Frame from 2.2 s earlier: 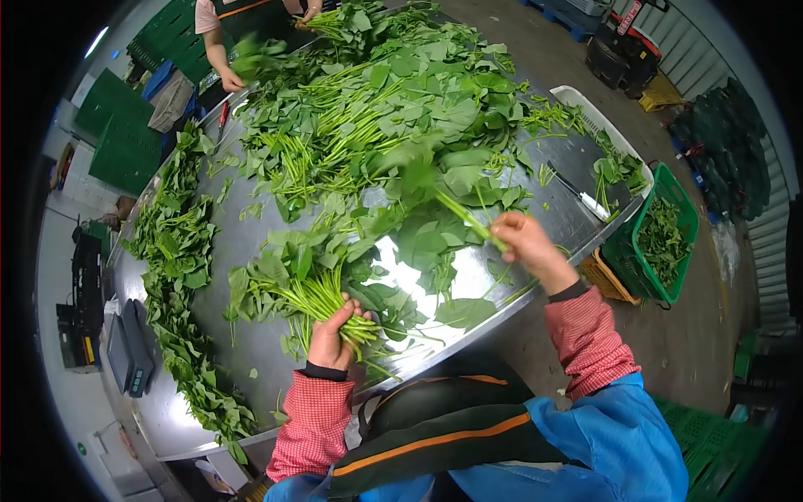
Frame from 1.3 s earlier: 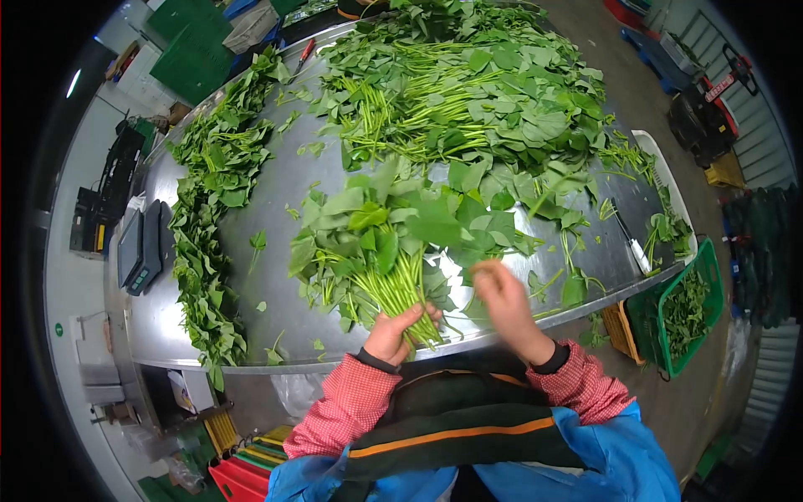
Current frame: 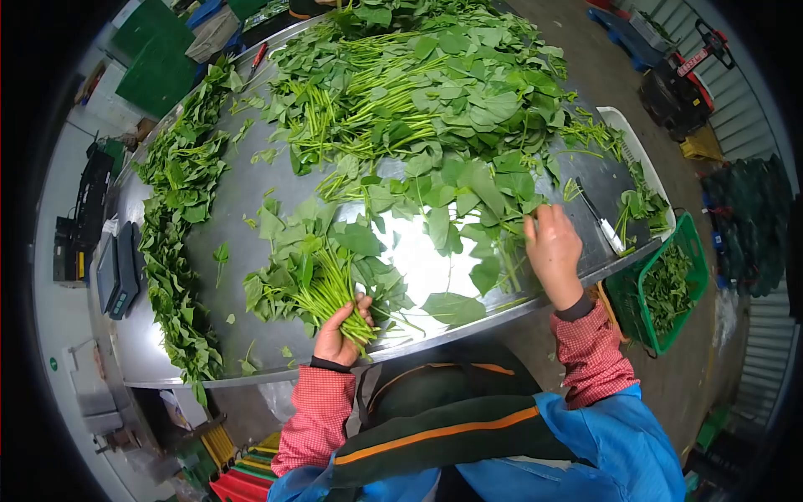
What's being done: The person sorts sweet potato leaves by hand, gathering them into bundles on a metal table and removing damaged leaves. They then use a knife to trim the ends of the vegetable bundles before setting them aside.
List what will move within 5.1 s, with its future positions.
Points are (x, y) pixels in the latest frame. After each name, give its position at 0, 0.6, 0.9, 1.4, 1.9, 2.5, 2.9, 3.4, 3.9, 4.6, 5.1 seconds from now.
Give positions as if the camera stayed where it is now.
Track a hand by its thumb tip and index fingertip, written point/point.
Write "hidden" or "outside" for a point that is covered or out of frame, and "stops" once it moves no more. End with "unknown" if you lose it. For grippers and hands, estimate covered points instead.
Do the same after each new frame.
bundle of sweet potato leaves: (319, 274) (324, 268) (340, 256) (366, 255) (366, 266) (367, 265) (296, 280) (248, 314) (122, 296) (150, 216) hidden
left hand: (349, 305)/(359, 296) (362, 300)/(367, 295) (384, 291)/(389, 286) (430, 288)/(427, 276) (431, 299)/(429, 286) (426, 329)/(423, 308) (342, 332)/(346, 325) (268, 389)/(274, 388) (219, 348)/(223, 338) (230, 356)/(226, 347) (242, 355)/(244, 350)
right hand: (522, 226)/(538, 222) (571, 213)/(580, 210) (507, 229)/(513, 226) (445, 255)/(446, 262) (438, 303)/(444, 299) (435, 295)/(437, 297) (436, 312)/(442, 299) (281, 359)/(228, 343) (130, 290)/(109, 279) (146, 243)/(142, 223) (197, 259)/(192, 248)

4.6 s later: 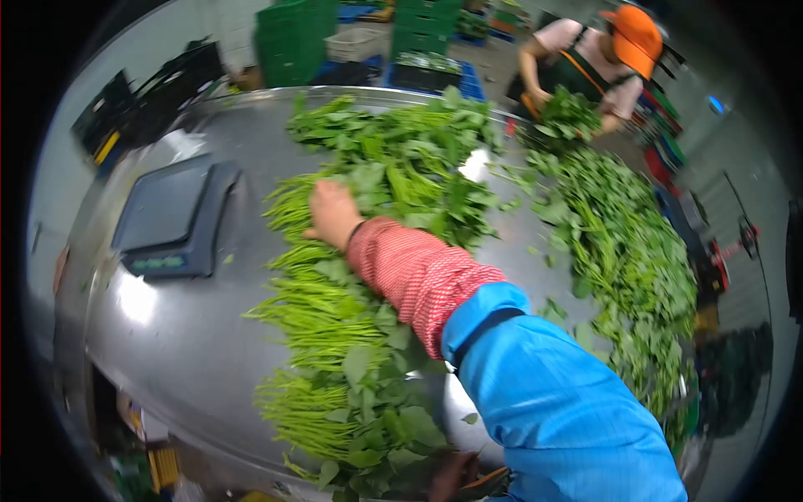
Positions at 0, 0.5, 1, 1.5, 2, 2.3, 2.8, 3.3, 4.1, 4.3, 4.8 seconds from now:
bunch of long-stemmed sweet potato leaves: hidden hidden hidden (667, 300) (672, 308) (678, 326) (717, 332) (701, 371) (683, 381) (669, 385) (682, 392)
white-handled knife: (682, 382) (682, 382) (682, 382) (682, 382) (682, 382) (682, 382) (682, 382) (682, 382) (683, 374) (694, 374) (679, 363)
left hand: (476, 464)/(474, 453) (464, 460)/(461, 453) (547, 429)/(543, 425) (599, 406)/(599, 402) (645, 337)/(647, 331) (655, 317)/(656, 310) (638, 318)/(638, 312) (695, 361)/(693, 326) (680, 370)/(675, 362) (667, 375)/(663, 372) (678, 385)/(673, 386)
right hand: (310, 231)/(322, 196) (516, 341)/(523, 326) (647, 292)/(649, 277) (651, 308)/(651, 293) (661, 315)/(661, 307) (668, 331)/(668, 324) (725, 334)/(728, 321) (714, 357)/(711, 345) (686, 382)/(688, 379) (695, 379)/(696, 375) (686, 376)/(690, 375)

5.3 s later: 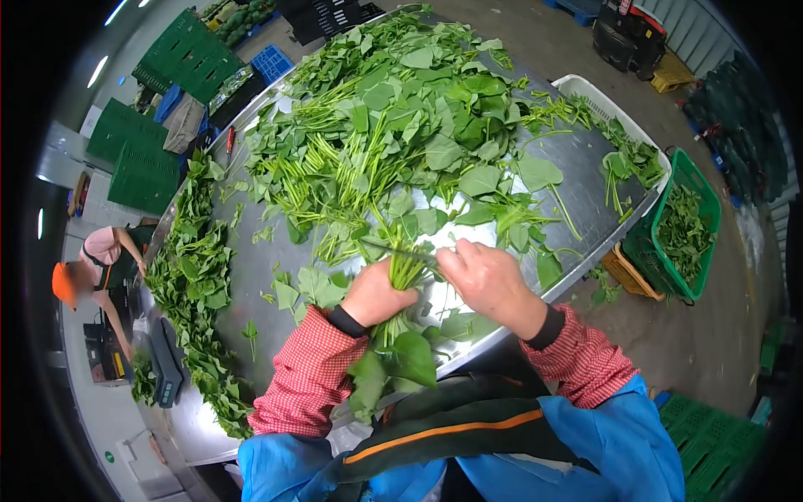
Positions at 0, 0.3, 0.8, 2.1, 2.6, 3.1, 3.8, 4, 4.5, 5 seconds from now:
bunch of long-stemmed sweet potato leaves: (394, 314) (373, 311) (366, 300) (366, 273) (346, 268) stops
white-handled knife: (412, 255) (519, 247) stops
bundle of sweet potato leaves: hidden hidden hidden hidden hidden (355, 230) (334, 297) (267, 333) (287, 320) (302, 317)
left hand: (410, 291)/(406, 268) (374, 280)/(362, 250) (333, 236)/(345, 228) (307, 318)/(309, 271) (339, 333)/(325, 311) (315, 348)/(305, 340) (347, 323)/(348, 319) (294, 335)/(296, 337) (329, 319)/(339, 314) (337, 327)/(346, 320)
right hand: (462, 266)/(462, 259) (524, 250)/(529, 242) (386, 302)/(390, 249) (414, 310)/(416, 294) (389, 293)/(397, 289) (388, 266)/(386, 267) (380, 332)/(385, 331) (418, 254)/(416, 256) (372, 281)/(382, 270) (357, 333)/(363, 333)

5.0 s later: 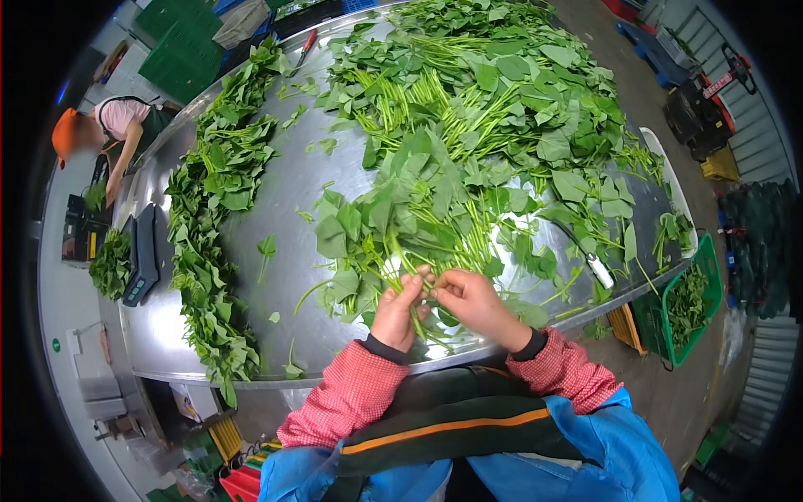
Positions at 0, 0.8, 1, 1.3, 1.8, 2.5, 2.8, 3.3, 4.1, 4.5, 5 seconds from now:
bundle of sweet potato leaves: (374, 251) (316, 287) (317, 281) (318, 285) (303, 309) (328, 283) (351, 280) (337, 279) (317, 292) (323, 277) (325, 286)
left hand: (416, 275)/(423, 270) (342, 279)/(348, 282) (353, 278)/(360, 281) (355, 284)/(362, 286) (332, 300)/(337, 301) (372, 299)/(373, 294) (393, 304)/(392, 305) (371, 285)/(374, 287) (339, 296)/(348, 296) (379, 296)/(370, 289) (366, 291)/(372, 286)
right hand: (440, 288)/(442, 290) (450, 281)/(464, 276) (443, 260)/(455, 254) (460, 254)/(473, 248) (425, 287)/(439, 282) (392, 321)/(400, 316) (394, 334)/(409, 324) (482, 263)/(473, 270) (413, 287)/(421, 280) (400, 312)/(410, 313) (412, 318)/(419, 316)

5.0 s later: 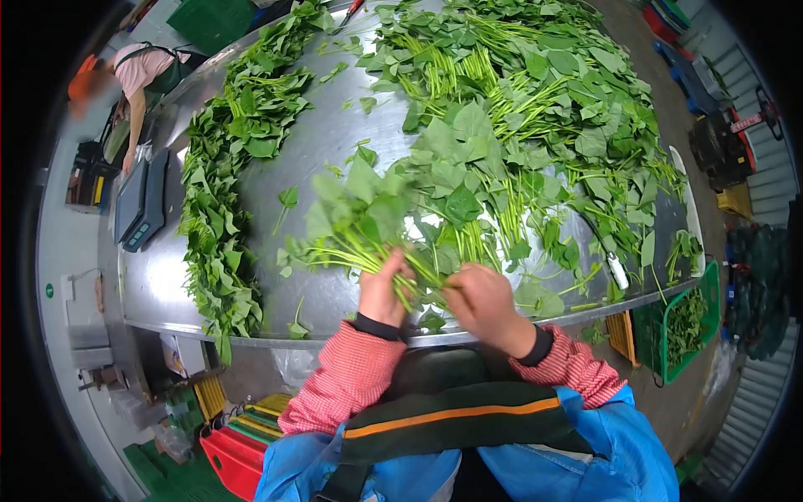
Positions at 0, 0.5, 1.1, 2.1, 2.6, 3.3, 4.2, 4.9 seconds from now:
bundle of sweet potato leaves: (358, 238) (319, 221) (368, 228) (385, 228) (371, 219) (392, 217) (401, 222) (361, 199)
left hand: (399, 251)/(404, 247) (375, 247)/(369, 241) (392, 254)/(399, 252) (434, 252)/(437, 249) (395, 246)/(401, 245) (436, 259)/(438, 252) (441, 268)/(438, 263) (403, 241)/(411, 243)
right hand: (449, 283)/(457, 281) (424, 293)/(432, 293) (497, 236)/(498, 240) (534, 245)/(532, 237) (462, 204)/(469, 203) (454, 225)/(461, 221) (495, 219)/(505, 216) (568, 209)/(561, 215)

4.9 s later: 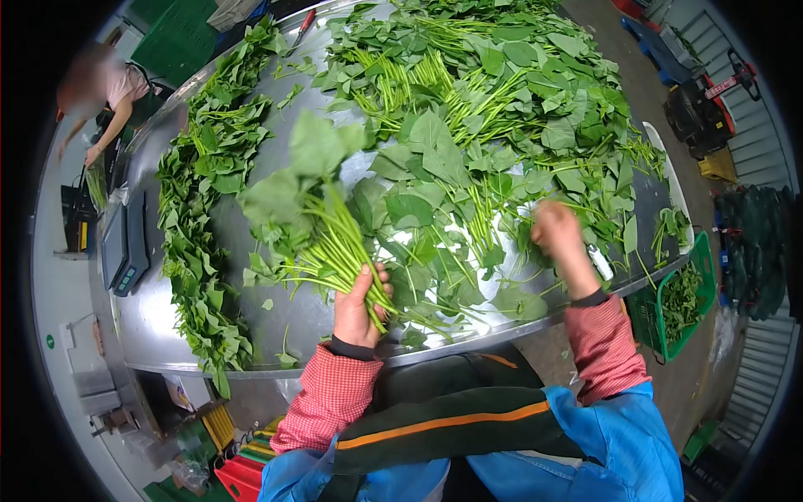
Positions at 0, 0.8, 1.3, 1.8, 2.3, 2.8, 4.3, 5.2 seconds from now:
bundle of sweet potato leaves: (321, 232) (373, 242) (355, 248) (311, 236) (372, 234) (366, 246) (358, 237) (388, 242)
left hand: (368, 269)/(377, 268) (426, 277)/(427, 268) (404, 272)/(408, 270) (370, 268)/(375, 264) (421, 281)/(418, 270) (409, 297)/(409, 285) (394, 289)/(402, 282) (433, 285)/(432, 274)
right hand: (537, 211)/(531, 217) (446, 273)/(462, 265) (490, 265)/(492, 265) (479, 221)/(481, 229) (427, 290)/(435, 278) (422, 297)/(426, 293) (490, 225)/(494, 227) (443, 284)/(456, 285)

